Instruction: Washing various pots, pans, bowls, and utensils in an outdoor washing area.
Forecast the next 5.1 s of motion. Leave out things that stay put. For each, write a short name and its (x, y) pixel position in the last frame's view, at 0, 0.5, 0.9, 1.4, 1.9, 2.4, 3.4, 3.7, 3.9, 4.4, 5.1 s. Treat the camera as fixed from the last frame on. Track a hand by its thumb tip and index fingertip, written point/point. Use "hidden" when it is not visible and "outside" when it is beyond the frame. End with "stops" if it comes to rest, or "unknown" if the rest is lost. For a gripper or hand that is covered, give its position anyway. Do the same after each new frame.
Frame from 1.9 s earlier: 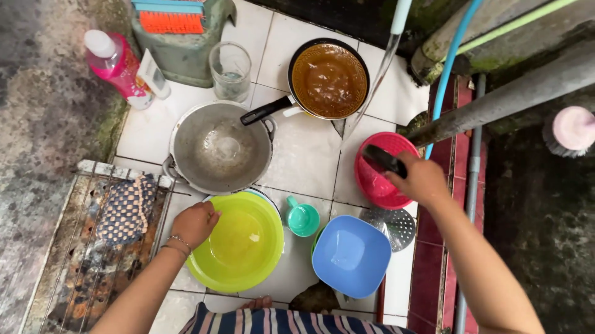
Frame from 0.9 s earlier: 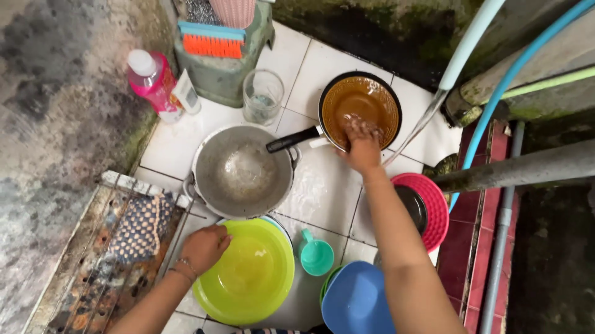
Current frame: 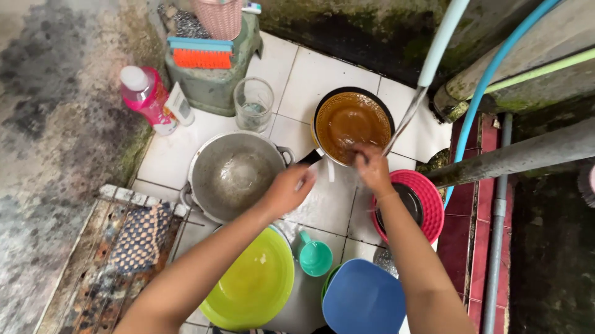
amber glass plate: (352, 127) (346, 133) (369, 136) (347, 148) (376, 168) (366, 183) (239, 277) (242, 272) (245, 268) (247, 277) (247, 277)
black frying pan with red underside: (352, 125) (352, 125) (352, 125) (352, 125) (352, 125) (352, 125) (352, 125) (347, 123) (355, 121) (382, 123) (408, 126)
left hand: (312, 179)/(310, 177) (321, 133)/(310, 121) (328, 144)/(318, 137) (305, 169)/(303, 170) (353, 176)/(347, 151) (321, 173)/(313, 175) (211, 246)/(207, 245) (209, 247)/(208, 246) (209, 249)/(205, 247) (209, 251)/(203, 247) (230, 246)/(223, 239)
right hand: (357, 158)/(356, 144) (370, 146)/(376, 149) (386, 151)/(383, 147) (375, 151)/(373, 144) (398, 177)/(397, 170) (392, 207)/(393, 193) (275, 236)/(278, 242) (295, 141)/(287, 149) (306, 135)/(300, 148) (351, 161)/(356, 167) (392, 179)/(396, 187)

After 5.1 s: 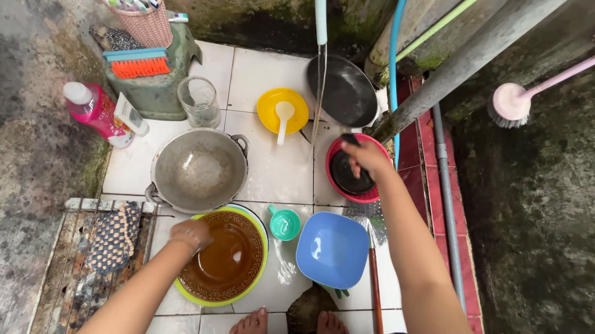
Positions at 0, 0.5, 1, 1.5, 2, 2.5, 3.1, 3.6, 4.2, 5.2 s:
black frying pan with red underside: (342, 91) (304, 143) (308, 89) (350, 97) (227, 155) (201, 171) (214, 158) stops
white plastic rice spoon: (284, 118) (284, 118) (284, 118) (284, 118) (284, 118) (284, 118) (291, 114) (327, 140) (336, 144) (338, 247)
yellow plastic bowl: (283, 110) (283, 110) (283, 110) (283, 110) (283, 110) (283, 110) (283, 110) (283, 110) (283, 110) (304, 116)
left hand: (209, 238)/(202, 234) (303, 134)/(302, 113) (326, 109)/(325, 108) (270, 166)/(268, 169) (193, 171)/(193, 174) (182, 187)/(181, 188) (217, 173)/(212, 178) (325, 139)/(323, 141) (305, 135)/(305, 132) (295, 134)/(298, 129)
right hand: (343, 143)/(349, 151) (335, 186)/(346, 197) (319, 148)/(323, 160) (351, 149)/(346, 146) (282, 204)/(277, 189) (261, 196)/(262, 185) (307, 124)/(303, 118) (334, 165)/(332, 163) (350, 174)/(343, 170) (387, 258)/(378, 253)

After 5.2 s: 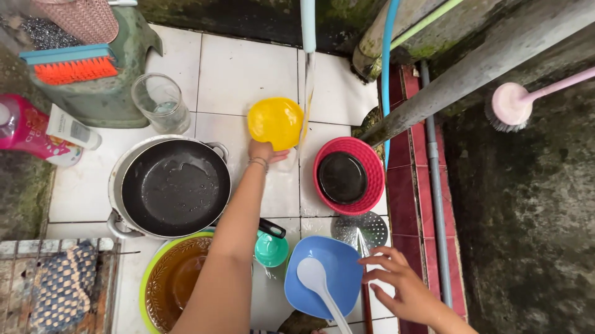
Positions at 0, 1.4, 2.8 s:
yellow plastic bowl: (276, 123) (271, 163) (324, 193)
left hand: (269, 139)/(272, 132) (245, 151)/(252, 141) (290, 187)/(295, 167)
right hand: (373, 290)/(363, 285) (309, 137)/(303, 137) (362, 195)/(365, 185)

